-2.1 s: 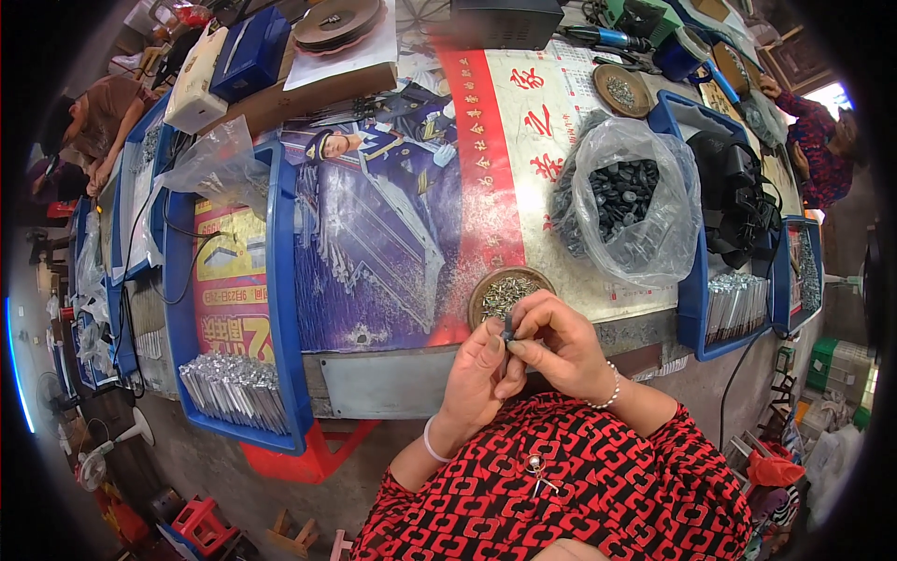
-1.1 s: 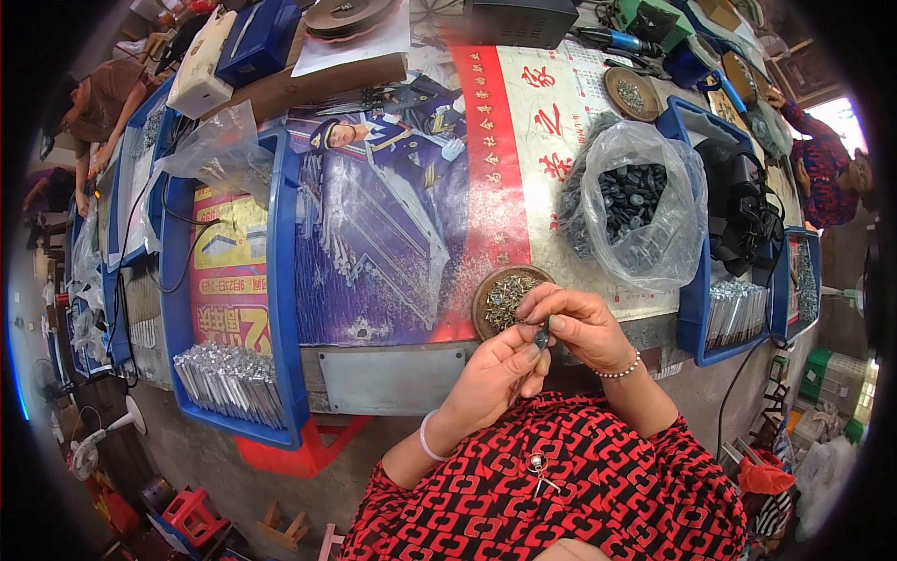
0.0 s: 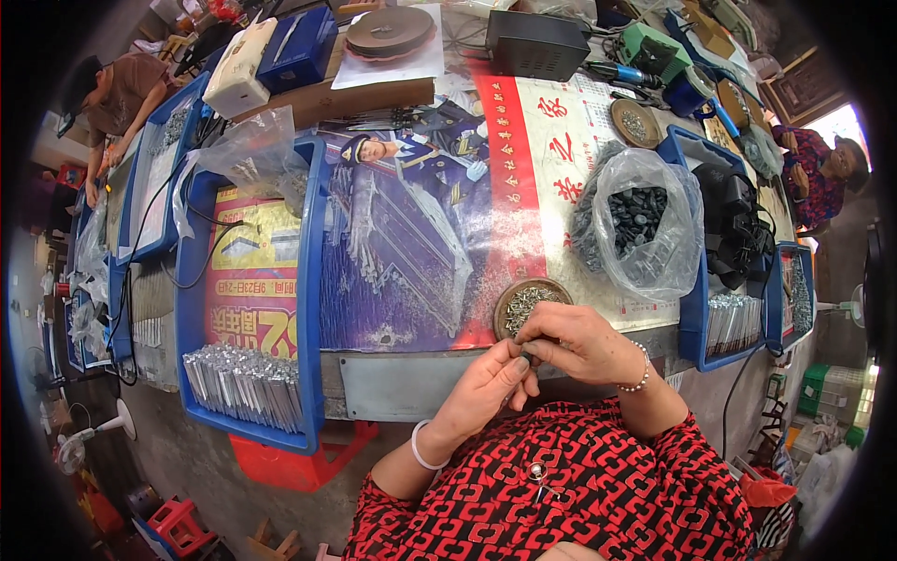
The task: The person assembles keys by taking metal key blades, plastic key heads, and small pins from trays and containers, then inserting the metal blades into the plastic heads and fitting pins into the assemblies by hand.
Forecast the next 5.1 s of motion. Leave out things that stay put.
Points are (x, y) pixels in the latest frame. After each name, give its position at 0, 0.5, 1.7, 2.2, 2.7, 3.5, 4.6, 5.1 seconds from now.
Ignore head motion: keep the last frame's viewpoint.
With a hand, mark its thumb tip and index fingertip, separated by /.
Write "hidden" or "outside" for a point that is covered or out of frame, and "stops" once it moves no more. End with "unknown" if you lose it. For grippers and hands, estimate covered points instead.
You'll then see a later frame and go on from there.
assembled metal blades with black plastic head: (521, 365) (516, 355) (382, 131) hidden hidden hidden hidden hidden
thin silver metal blade: hidden hidden hidden hidden hidden (361, 406) (528, 367) (526, 360)
left hand: (521, 359)/(535, 356) (517, 355)/(529, 345) (425, 390)/(391, 373) (432, 381)/(417, 367) (290, 398)/(280, 383) (319, 426)/(309, 420) (524, 380)/(520, 369) (499, 373)/(495, 366)
right hand: (534, 346)/(529, 337) (538, 343)/(526, 331) (399, 141)/(400, 134) (411, 145)/(409, 133) (454, 324)/(448, 307) (470, 401)/(453, 379) (534, 355)/(525, 353) (543, 362)/(536, 354)

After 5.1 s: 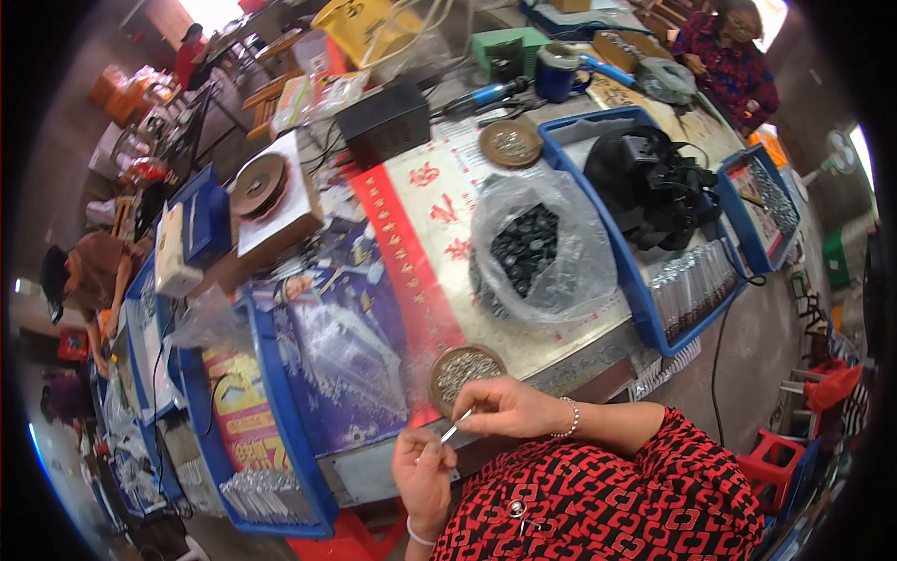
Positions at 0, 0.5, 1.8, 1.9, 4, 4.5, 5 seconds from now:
thin silver metal blade: (455, 426) (436, 441) (490, 404) (490, 404) (477, 412) stops
thin silver metal blade: hidden (681, 269) (575, 363) (564, 368) (504, 411) (500, 401) (497, 401)
left hand: (437, 444)/(432, 438) (421, 444)/(423, 436) (479, 422)/(489, 401) (486, 416)/(496, 395) (467, 414)/(474, 404) stops
right hand: (467, 426)/(462, 420) (686, 278)/(684, 269) (577, 376)/(574, 361) (570, 380)/(568, 364) (499, 400)/(497, 397) stops

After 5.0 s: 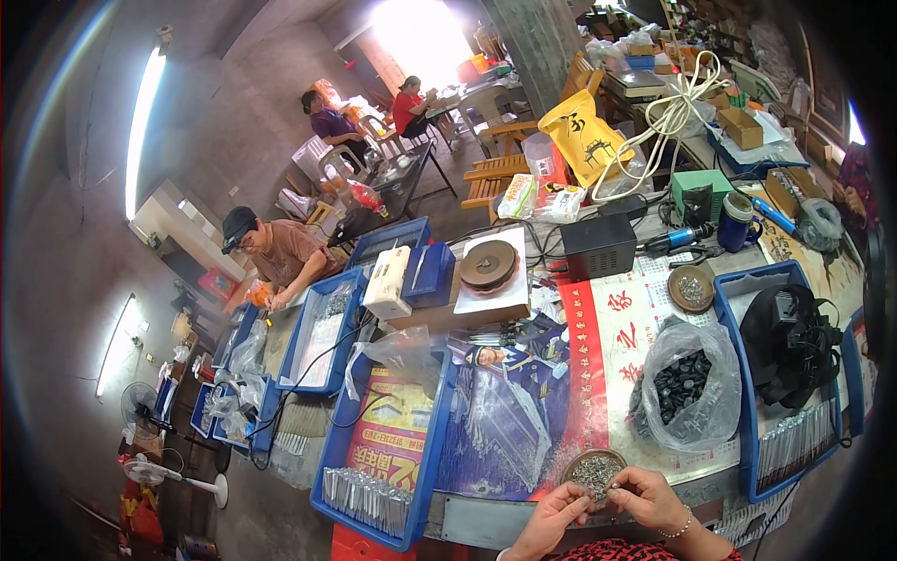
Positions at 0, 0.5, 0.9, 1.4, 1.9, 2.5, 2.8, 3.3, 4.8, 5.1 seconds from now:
thin silver metal blade: (591, 501) (596, 500) (597, 502) (595, 498) (579, 503) (588, 499) (593, 498) (602, 497) (610, 502) (607, 495)
left hand: (585, 497)/(588, 494) (590, 499)/(593, 497) (593, 502)/(595, 500) (589, 498)/(593, 495) (572, 501)/(575, 494) (586, 501)/(588, 496) (573, 508)/(576, 503) (598, 499)/(599, 495) (614, 492)/(613, 493) (614, 477)/(611, 482)
right hand: (611, 494)/(611, 492) (611, 499)/(607, 499) (609, 500)/(606, 501) (608, 498)/(605, 498) (601, 496)/(597, 496) (611, 495)/(605, 494) (601, 499)/(601, 501) (618, 501)/(618, 495) (613, 477)/(620, 483) (612, 461)/(616, 469)

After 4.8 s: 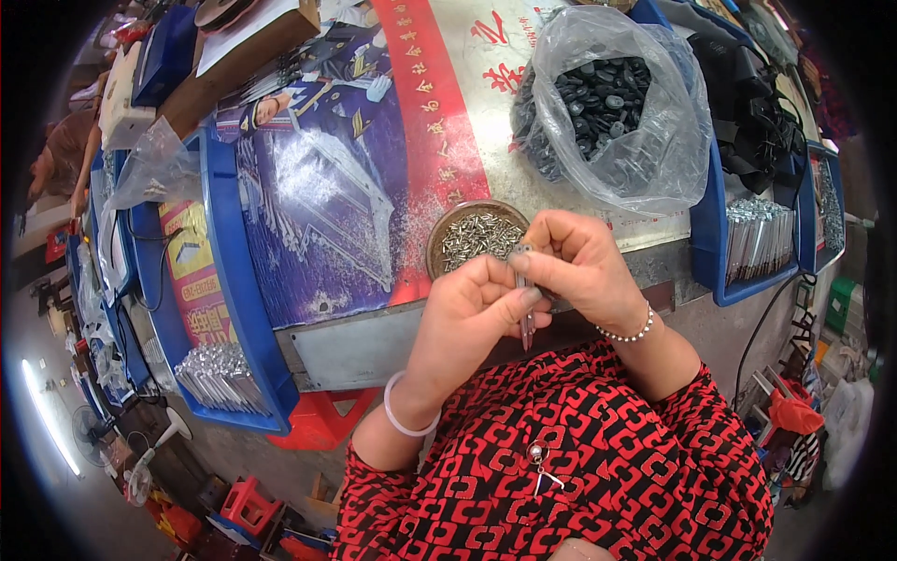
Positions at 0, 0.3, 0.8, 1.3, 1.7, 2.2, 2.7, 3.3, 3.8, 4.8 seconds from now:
thin silver metal blade: (524, 306) (515, 292) (518, 299) (526, 296) (523, 313) (515, 312) (502, 319) (516, 319) (512, 318) (508, 305)
thin silver metal blade: (530, 309) (522, 293) (526, 300) (532, 297) (531, 315) (526, 312) (511, 318) (527, 320) (520, 318) (516, 306)
small black plastic key head: hidden hidden hidden hidden hidden (588, 130) (597, 135) (534, 283) (520, 284) (511, 278)
left hand: (528, 287)/(524, 286) (520, 260)/(517, 266) (526, 265)/(523, 272) (536, 266)/(532, 272) (500, 256)/(534, 278) (501, 281)/(537, 304) (481, 283)/(521, 305) (503, 289)/(537, 309) (494, 277)/(532, 300) (486, 273)/(523, 283)
right hand: (519, 262)/(533, 270) (510, 230)/(520, 243) (521, 233)/(528, 247) (531, 233)/(538, 247) (539, 277)/(546, 284) (592, 143)/(603, 137) (595, 150)/(609, 138) (544, 260)/(538, 268) (521, 255)/(518, 270) (505, 234)/(503, 261)

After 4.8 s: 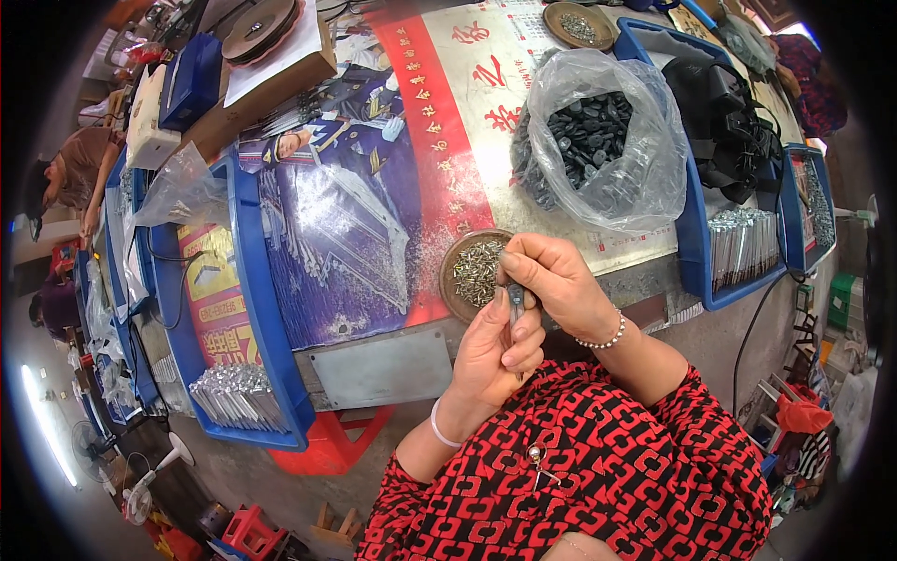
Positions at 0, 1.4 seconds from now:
thin silver metal blade: (513, 320) (430, 329)
thin silver metal blade: (520, 320) (435, 329)
small black plastic key head: (514, 295) (426, 315)
left hand: (492, 292)/(525, 299) (407, 311)/(438, 319)
right hand: (507, 256)/(507, 280) (503, 275)/(496, 257)

